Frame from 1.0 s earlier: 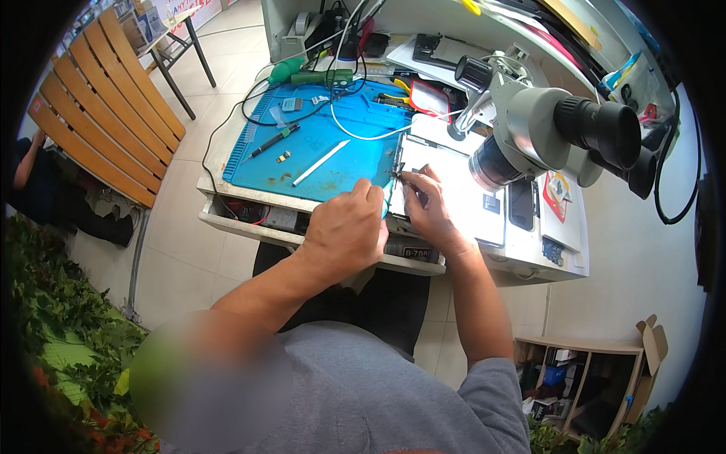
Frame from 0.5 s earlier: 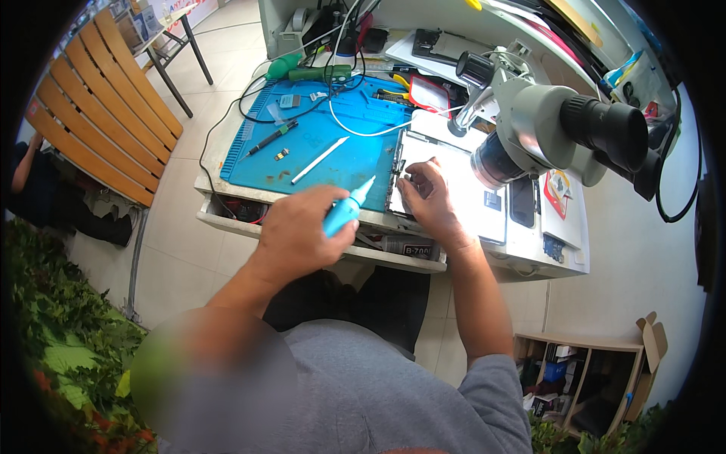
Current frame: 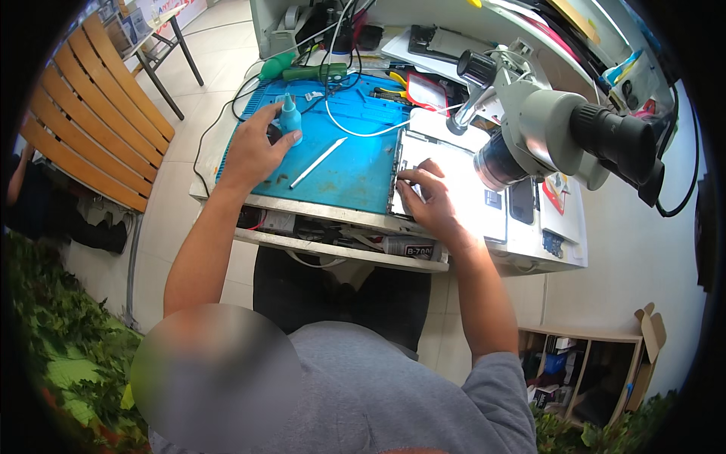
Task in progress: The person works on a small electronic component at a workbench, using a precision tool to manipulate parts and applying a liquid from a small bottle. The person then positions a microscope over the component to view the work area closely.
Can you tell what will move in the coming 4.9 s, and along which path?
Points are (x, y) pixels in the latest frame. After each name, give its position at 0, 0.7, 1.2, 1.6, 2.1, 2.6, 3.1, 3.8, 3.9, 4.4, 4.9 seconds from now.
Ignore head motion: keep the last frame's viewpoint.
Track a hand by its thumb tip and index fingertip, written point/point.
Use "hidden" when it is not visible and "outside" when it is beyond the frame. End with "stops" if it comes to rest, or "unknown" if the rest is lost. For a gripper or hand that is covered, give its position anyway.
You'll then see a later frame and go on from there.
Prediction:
grey stereo microscope: (549, 128) (549, 128) (544, 119) (524, 122) (493, 95) (470, 114) (483, 127) (487, 132) stops
disassembled white tablet: (454, 185) (461, 195) (475, 207) (457, 209) (457, 209) (449, 212) (449, 212) (457, 210) (460, 212) (463, 206) (473, 209)
left hand: (298, 130)/(286, 100) (413, 194)/(406, 109) (548, 179)/(515, 80) (522, 181)/(525, 130) (490, 158)/(489, 95) (455, 170)/(464, 111) (477, 179)/(482, 128) (391, 205)/(388, 155) (386, 229)/(388, 188) (402, 194)/(417, 177) (384, 209)/(401, 185)
right hand: (400, 187)/(400, 180) (413, 237)/(416, 224) (443, 242)/(437, 227) (425, 251)/(419, 239) (435, 269)/(431, 256) (432, 277)/(430, 261) (427, 276)/(427, 255) (419, 272)/(440, 232) (416, 272)/(441, 233) (398, 306)/(410, 297) (323, 300)/(323, 302)

